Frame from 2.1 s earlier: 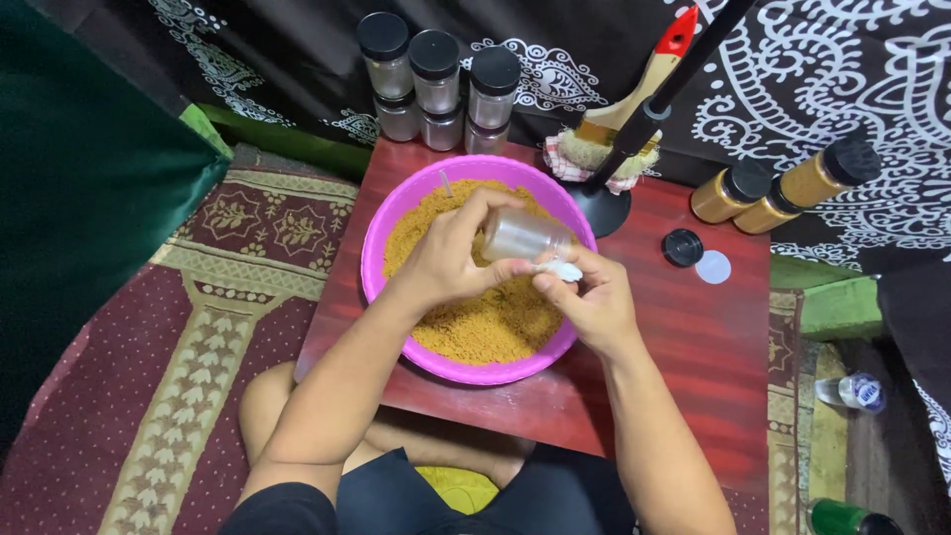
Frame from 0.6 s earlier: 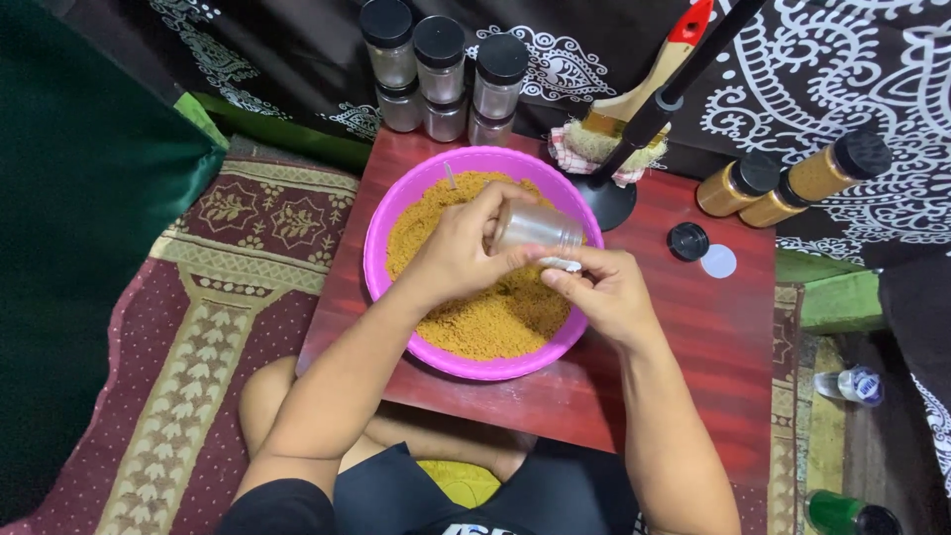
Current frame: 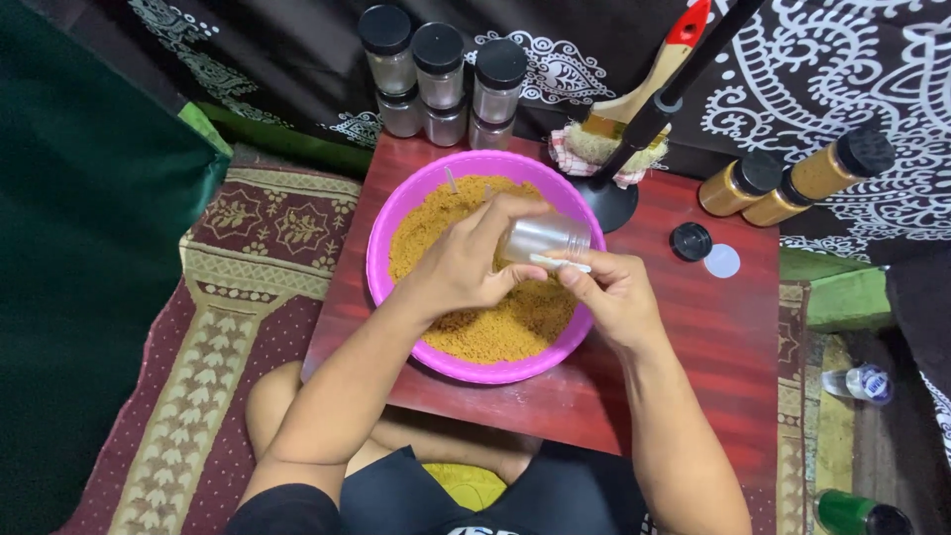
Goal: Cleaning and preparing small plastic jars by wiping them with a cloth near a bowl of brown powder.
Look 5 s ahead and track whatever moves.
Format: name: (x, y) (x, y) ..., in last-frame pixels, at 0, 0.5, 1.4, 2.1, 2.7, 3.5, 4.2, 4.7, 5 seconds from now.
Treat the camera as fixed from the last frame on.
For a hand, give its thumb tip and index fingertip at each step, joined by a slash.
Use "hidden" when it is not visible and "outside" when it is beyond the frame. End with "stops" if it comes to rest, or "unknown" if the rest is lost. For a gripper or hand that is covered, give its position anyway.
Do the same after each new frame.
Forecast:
clear plastic jar without lid: (547, 241) (539, 242) (541, 244) (536, 241) (542, 249) (546, 248) (543, 244) (535, 257) (524, 248)
small white wiping cloth: (560, 263) (548, 273) (555, 275) (543, 266) (553, 278) (550, 270) (546, 255) (536, 283) (541, 276)
left hand: (549, 276)/(546, 203) (543, 247)/(532, 209) (542, 269)/(535, 215) (543, 271)/(535, 204) (539, 269)/(534, 219) (534, 280)/(551, 216) (530, 277)/(556, 204) (535, 249)/(532, 226) (517, 218)/(515, 230)
right hand: (557, 267)/(543, 255) (543, 288)/(538, 264) (546, 292)/(537, 263) (539, 279)/(527, 255) (551, 294)/(539, 269) (561, 300)/(545, 262) (565, 267)/(546, 260) (541, 300)/(530, 290) (529, 291)/(530, 271)

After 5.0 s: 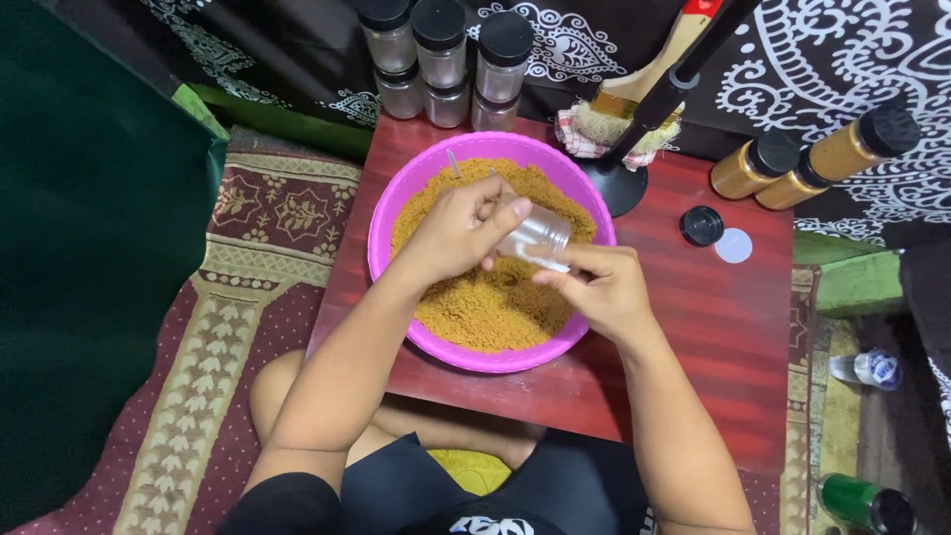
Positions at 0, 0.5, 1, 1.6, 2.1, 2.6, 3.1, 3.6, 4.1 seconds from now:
clear plastic jar without lid: (530, 233) (531, 224) (476, 188) (445, 147) (455, 154) (456, 157) (459, 158) (462, 162) (466, 166)
small white wiping cloth: (547, 263) (568, 238) (786, 331) (835, 411) (830, 393) (834, 392) (857, 394) stops
left hand: (523, 202)/(521, 215) (516, 182)/(522, 206) (458, 155)/(462, 162) (427, 119)/(421, 131) (442, 127)/(431, 132) (445, 131)/(433, 136) (448, 134)/(436, 136) (457, 139)/(441, 138) (463, 145)/(447, 142)
right hand: (535, 278)/(536, 257) (582, 225)/(566, 222) (784, 346)/(802, 346) (834, 424)/(869, 400) (817, 393)/(828, 415) (835, 410)/(844, 406) (857, 406)/(865, 378) (858, 399)/(863, 387) (861, 409)/(882, 387)

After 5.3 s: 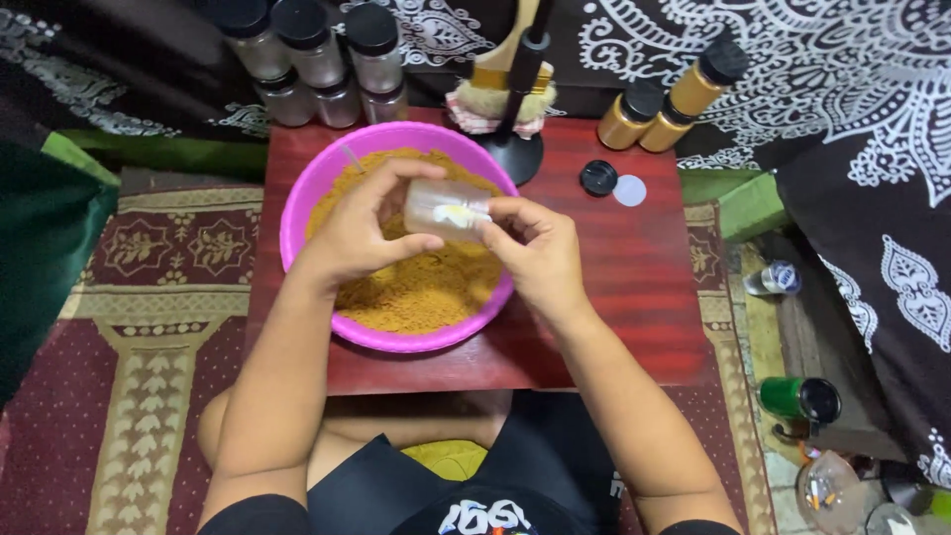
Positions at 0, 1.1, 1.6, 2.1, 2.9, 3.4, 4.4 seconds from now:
clear plastic jar without lid: (447, 210) (455, 218) (454, 221) (462, 228) (466, 236) (464, 231) (472, 213)
small white wiping cloth: (458, 217) (477, 241) (489, 231) (480, 236) (467, 242) (445, 242) (437, 219)
left hand: (443, 249)/(440, 168) (448, 253)/(453, 182) (446, 255)/(451, 183) (454, 257)/(461, 189) (456, 267)/(466, 201) (454, 264)/(465, 194) (453, 237)/(466, 186)
right hand: (474, 227)/(474, 208) (503, 240)/(482, 232) (512, 247)/(494, 223) (495, 250)/(496, 229) (489, 252)/(487, 233) (492, 293)/(460, 234) (474, 234)/(447, 223)

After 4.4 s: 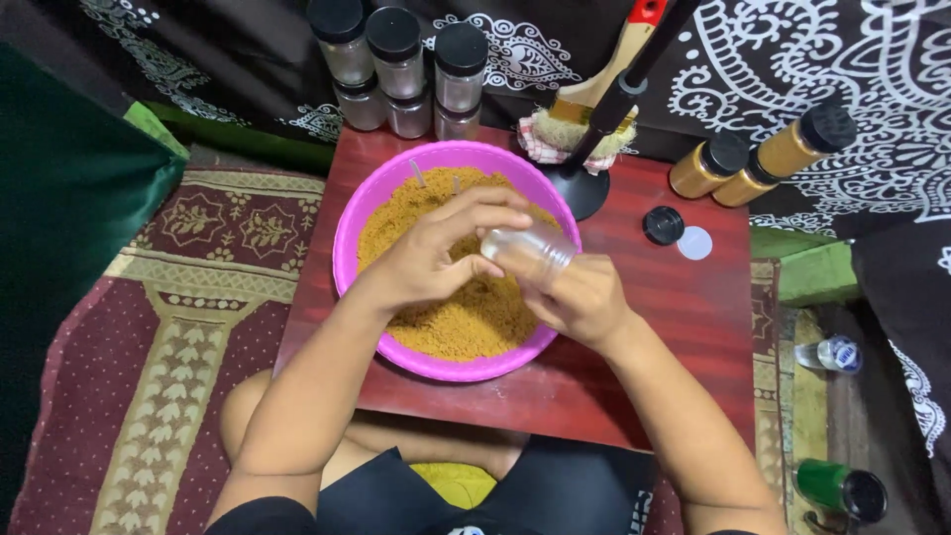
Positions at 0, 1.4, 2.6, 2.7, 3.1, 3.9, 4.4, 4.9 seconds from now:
left hand: (504, 269)/(529, 222) (511, 280)/(534, 204) (515, 308)/(537, 185) (515, 285)/(545, 212) (516, 279)/(534, 212) (512, 275)/(528, 205) (512, 293)/(532, 196) (517, 272)/(533, 208)

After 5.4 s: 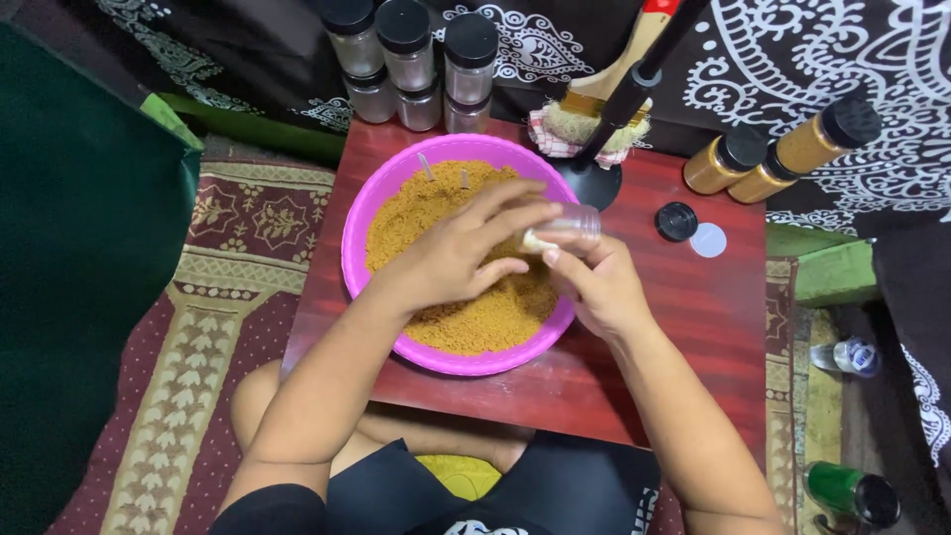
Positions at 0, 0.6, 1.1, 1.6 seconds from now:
clear plastic jar without lid: (559, 230) (543, 249) (553, 244) (531, 253)
small white wiping cloth: (536, 242) (513, 262) (527, 257) hidden
left hand: (526, 268)/(562, 207) (523, 270)/(542, 212) (530, 280)/(554, 213) (508, 229)/(524, 226)
right hand: (545, 250)/(533, 229) (536, 283)/(519, 268) (554, 263)/(527, 257) (521, 279)/(499, 262)

